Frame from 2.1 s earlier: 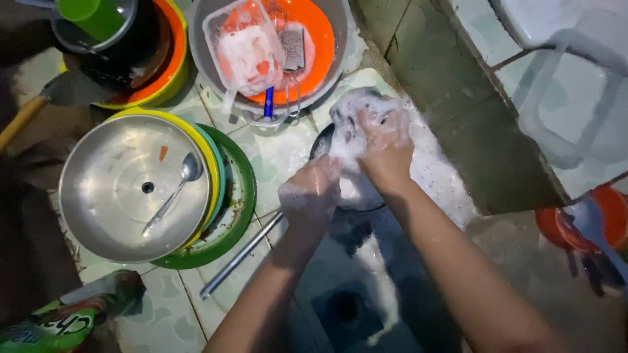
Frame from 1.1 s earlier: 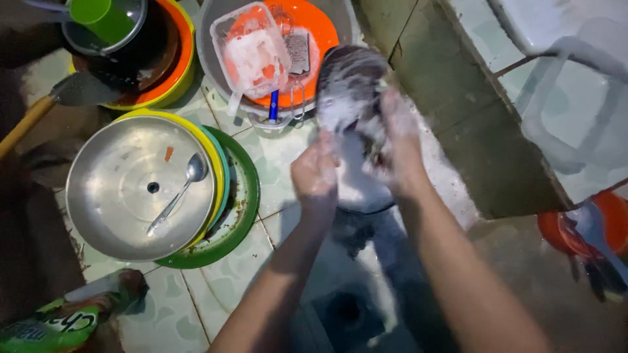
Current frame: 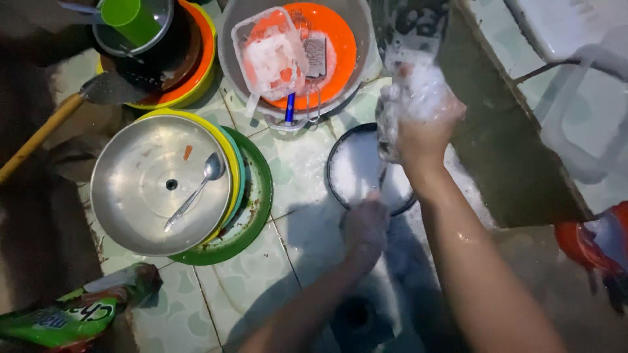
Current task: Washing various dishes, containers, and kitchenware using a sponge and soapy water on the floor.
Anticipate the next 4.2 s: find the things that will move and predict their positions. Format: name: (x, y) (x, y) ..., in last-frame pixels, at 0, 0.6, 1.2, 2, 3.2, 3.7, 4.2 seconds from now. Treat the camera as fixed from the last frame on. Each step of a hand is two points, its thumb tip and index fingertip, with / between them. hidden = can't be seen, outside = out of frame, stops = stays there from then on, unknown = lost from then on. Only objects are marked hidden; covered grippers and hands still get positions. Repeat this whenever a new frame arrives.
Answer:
metal slotted spatula: (392, 132) (316, 76) (310, 73) stops
dark soapy sponge: (410, 106) (386, 175) (385, 160) (381, 167) (409, 125) (393, 164) (381, 164)
small metal spoon: (196, 189) (196, 189) (196, 189) (198, 165) (371, 168) (291, 98) (260, 70)
left hand: (381, 195)/(379, 198) (324, 115)/(327, 113) (265, 133)/(259, 131) (199, 175)/(192, 174) (353, 181)/(358, 170) (297, 114)/(289, 89) (219, 123)/(195, 109)
right hand: (408, 81)/(408, 71) (370, 165)/(386, 158) (380, 202)/(371, 161) (383, 192)/(373, 166) (408, 122)/(401, 110) (387, 155)/(384, 155) (365, 180)/(388, 164)

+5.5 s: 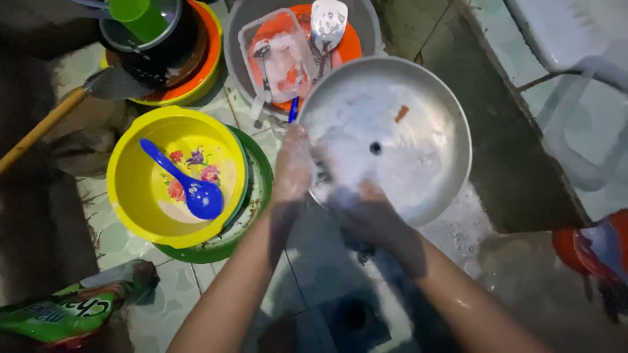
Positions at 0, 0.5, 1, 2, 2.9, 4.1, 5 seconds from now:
dark soapy sponge: (339, 181) (377, 128) (351, 124) (346, 110) (379, 95) (345, 107) (419, 78)
metal pot lid with black knob: (383, 143) (405, 152) (390, 135) (357, 90) (370, 114) (362, 90) (388, 112)
left hand: (304, 135)/(309, 133) (330, 151)/(332, 157) (322, 136)/(318, 132) (301, 96)/(283, 71) (296, 95)/(289, 82) (280, 106)/(274, 92) (307, 117)/(306, 109)
right hand: (358, 173)/(367, 170) (349, 147)/(361, 146) (334, 137)/(349, 123) (336, 119)/(358, 104) (372, 70)/(378, 83) (342, 116)/(344, 79) (383, 110)/(394, 81)

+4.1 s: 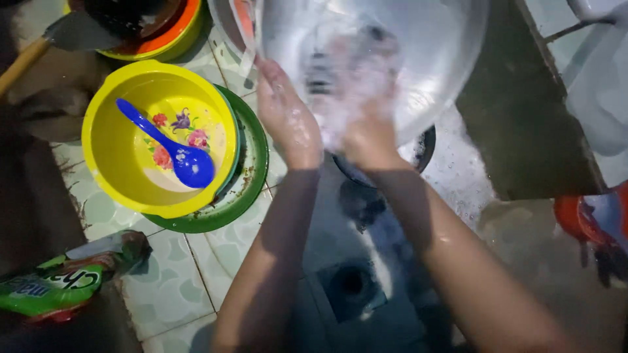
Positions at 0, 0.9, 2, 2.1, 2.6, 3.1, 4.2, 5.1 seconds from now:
dark soapy sponge: (345, 71) (428, 38) (358, 34) (392, 30) (389, 23) (343, 69) (465, 67) (410, 130)
metal pot lid with black knob: (373, 44) (400, 72) (419, 76) (402, 72) (409, 76) (397, 75) (344, 15) (357, 45)
left hand: (273, 67)/(266, 51) (305, 80)/(302, 72) (303, 96)/(319, 96) (296, 94)/(317, 103) (298, 97)/(320, 100) (287, 99)/(303, 97) (235, 94)/(273, 69) (286, 74)/(301, 85)
right hand: (342, 82)/(345, 37) (386, 75)/(400, 41) (336, 59)/(347, 5) (368, 48)/outside (367, 68)/(381, 44) (322, 110)/(328, 59) (502, 51)/(470, 33) (383, 142)/(381, 127)

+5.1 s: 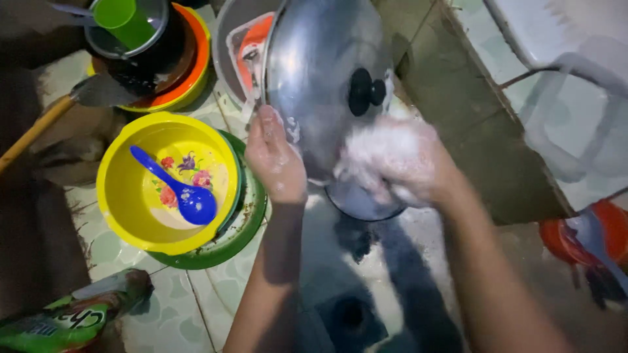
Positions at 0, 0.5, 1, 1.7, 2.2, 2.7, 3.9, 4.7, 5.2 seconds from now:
dark soapy sponge: (383, 157) (359, 96) (415, 119) (377, 140) (325, 98) (366, 129) (372, 94) (399, 87) (404, 94)
metal pot lid with black knob: (332, 88) (386, 107) (360, 70) (340, 88) (365, 118) (325, 82) (389, 102) (352, 89) (348, 95)
left hand: (272, 113)/(287, 122) (325, 150)/(329, 144) (270, 112)/(297, 99) (244, 118)/(272, 96) (269, 112)/(289, 107) (242, 123)/(254, 105) (309, 130)/(320, 126) (284, 129)/(271, 110) (291, 133)/(277, 112)
right hand: (359, 168)/(358, 155) (357, 88)/(373, 50) (435, 100)/(434, 84) (373, 130)/(386, 106) (304, 109)/(289, 77) (347, 124)/(368, 98) (386, 74)/(371, 79) (352, 103)/(376, 81) (374, 117)/(389, 70)

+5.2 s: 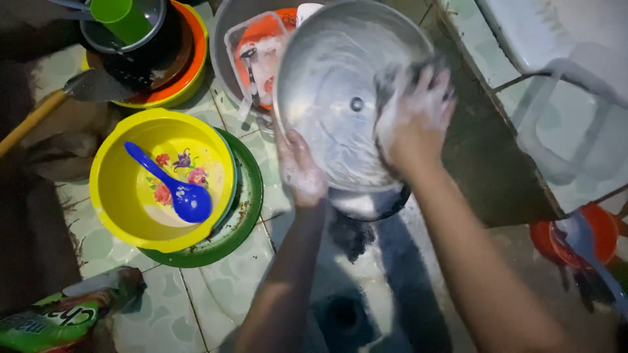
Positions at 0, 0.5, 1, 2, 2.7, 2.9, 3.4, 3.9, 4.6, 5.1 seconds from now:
dark soapy sponge: (407, 98) (371, 185) (363, 180) (359, 188) (347, 181) (348, 177) (373, 172) (368, 172) (364, 151) (362, 161)
metal pot lid with black knob: (355, 98) (268, 33) (270, 19) (272, 24) stops
blue plastic rice spoon: (173, 185) (173, 185) (173, 185) (190, 172) (349, 167) (347, 163) (341, 164) (341, 161) (359, 184) (355, 183)
left hand: (294, 134)/(280, 112) (230, 78)/(203, 76) (245, 59)/(225, 56) (198, 185)/(177, 198) (344, 205)/(343, 195) (341, 202)/(341, 195) (342, 190)/(326, 182) (343, 195)/(335, 194) (351, 205)/(354, 205) (355, 210)/(357, 210)
right hand: (377, 120)/(393, 73) (372, 186)/(379, 171) (347, 188)/(356, 169) (359, 187)/(353, 179) (355, 173)/(357, 166) (357, 172)/(358, 165) (355, 186)/(364, 166) (363, 170)/(369, 158) (356, 151)/(359, 147) (344, 163)/(359, 149)

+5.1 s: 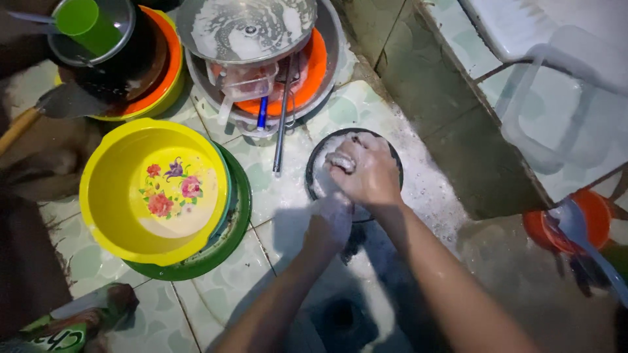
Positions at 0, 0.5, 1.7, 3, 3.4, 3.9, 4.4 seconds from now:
dark soapy sponge: (348, 159) (368, 149) (368, 146) (352, 165) (354, 155) (362, 153) (359, 184)
blue plastic rice spoon: (342, 183) (336, 182) (337, 166) (319, 163) (313, 177) (337, 184) (332, 181)
left hand: (345, 209)/(347, 208) (319, 206)/(321, 207) (341, 193)/(337, 184) (322, 172)/(326, 166) (318, 169)/(328, 196) (334, 176)/(354, 199) (331, 186)/(334, 191)
right hand: (330, 162)/(345, 147) (363, 143)/(365, 140) (367, 154)/(374, 135) (345, 188)/(336, 162) (339, 161)/(344, 153) (366, 145)/(368, 137) (349, 193)/(356, 171)

